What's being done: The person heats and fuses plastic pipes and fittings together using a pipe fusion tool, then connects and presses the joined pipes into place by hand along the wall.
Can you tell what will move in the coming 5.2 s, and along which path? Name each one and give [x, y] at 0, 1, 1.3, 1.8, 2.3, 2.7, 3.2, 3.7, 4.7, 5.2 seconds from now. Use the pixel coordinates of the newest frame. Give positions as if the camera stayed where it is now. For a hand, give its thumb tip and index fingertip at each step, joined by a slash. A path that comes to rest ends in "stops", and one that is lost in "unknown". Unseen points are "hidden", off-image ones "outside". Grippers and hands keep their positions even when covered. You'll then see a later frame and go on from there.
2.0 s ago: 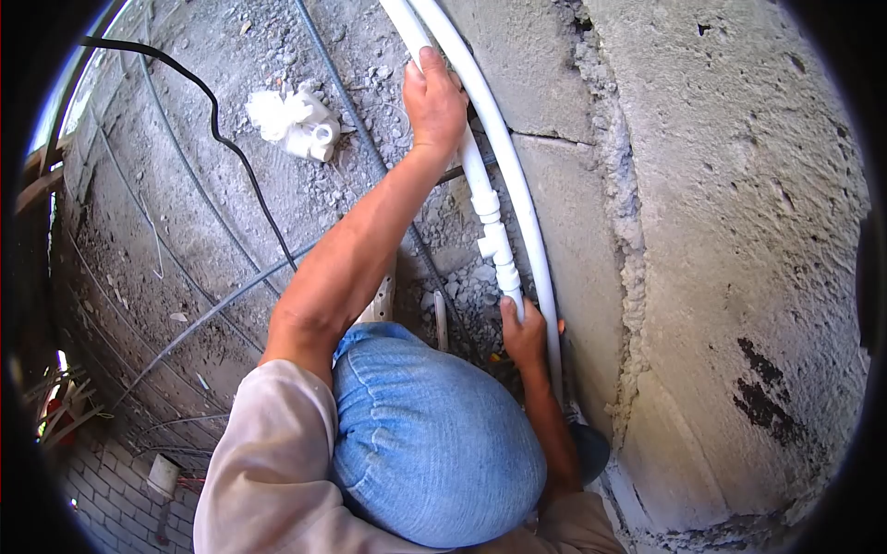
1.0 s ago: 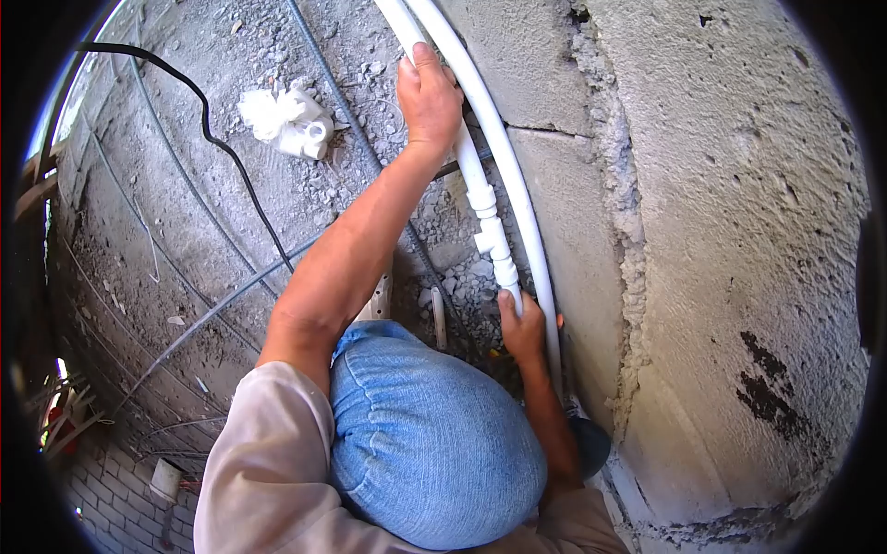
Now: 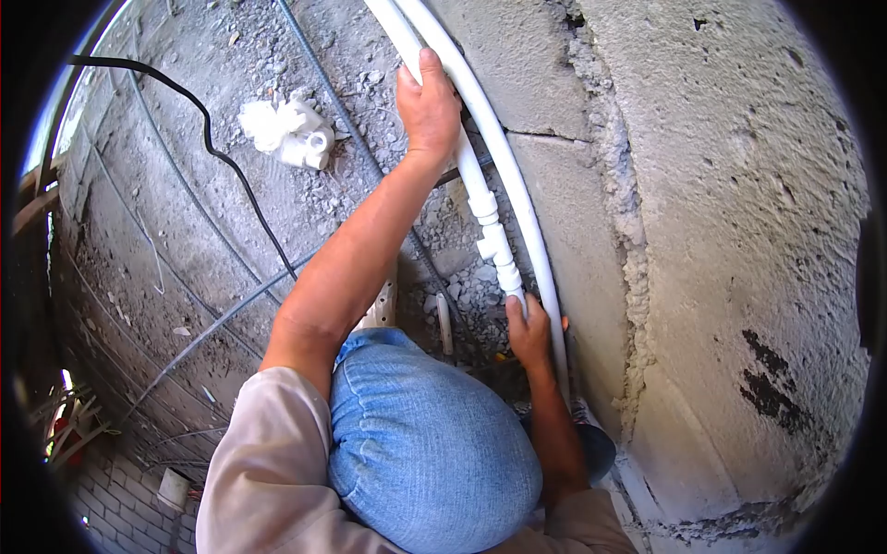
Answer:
left hand: [425, 49]/[441, 68] [440, 53]/[445, 75] [436, 53]/[447, 77] [436, 52]/[448, 77] [435, 53]/[450, 79] [432, 59]/[445, 82] [447, 112]/[411, 41] [455, 149]/[452, 103] [450, 146]/[456, 111] [449, 142]/[454, 111]

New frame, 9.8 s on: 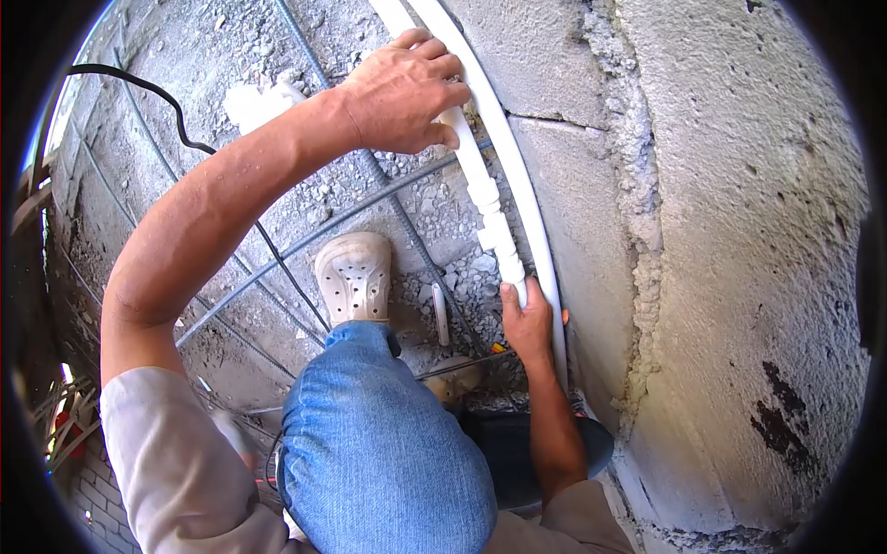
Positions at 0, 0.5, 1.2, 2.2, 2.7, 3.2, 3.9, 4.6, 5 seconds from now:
right hand: [503, 283]/[514, 289] [502, 284]/[513, 289] [502, 283]/[514, 290] [503, 284]/[514, 290] [499, 296]/[504, 292] [510, 296]/[517, 291] [514, 298]/[522, 285] [530, 326]/[542, 306] [530, 333]/[541, 315]

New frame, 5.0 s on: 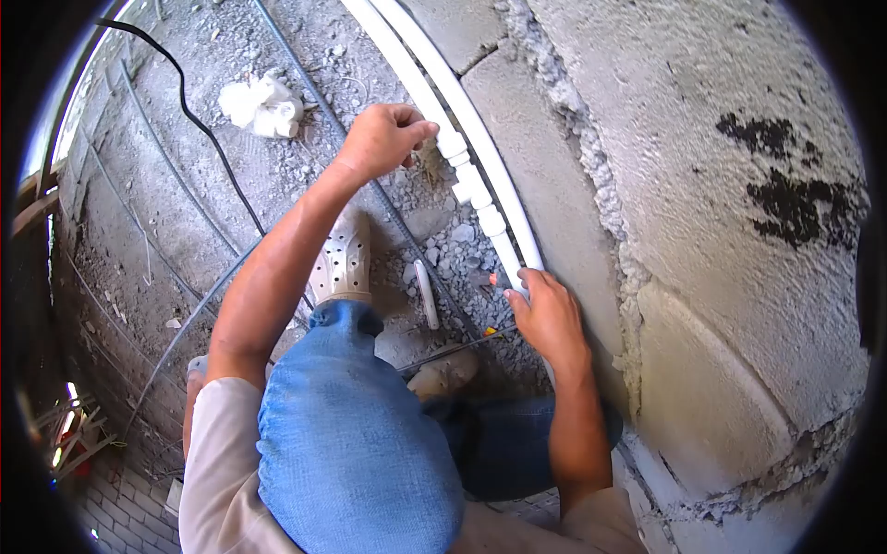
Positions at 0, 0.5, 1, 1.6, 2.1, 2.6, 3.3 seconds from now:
white plastic pipe with tee fitting: [470, 181] [470, 184] [471, 183] [467, 185] [456, 195] stops
left hand: [435, 126]/[423, 139] [434, 125]/[422, 140] [431, 123]/[422, 141] [428, 129]/[419, 140] [397, 162]/[391, 167] [435, 213]/[430, 205] [348, 221]/[349, 213]
right hand: [514, 292]/[524, 274] [502, 372]/[510, 354] [505, 340]/[516, 325] [476, 362]/[500, 293] [544, 309]/[577, 252] [550, 313]/[582, 255] [556, 276]/[581, 233]

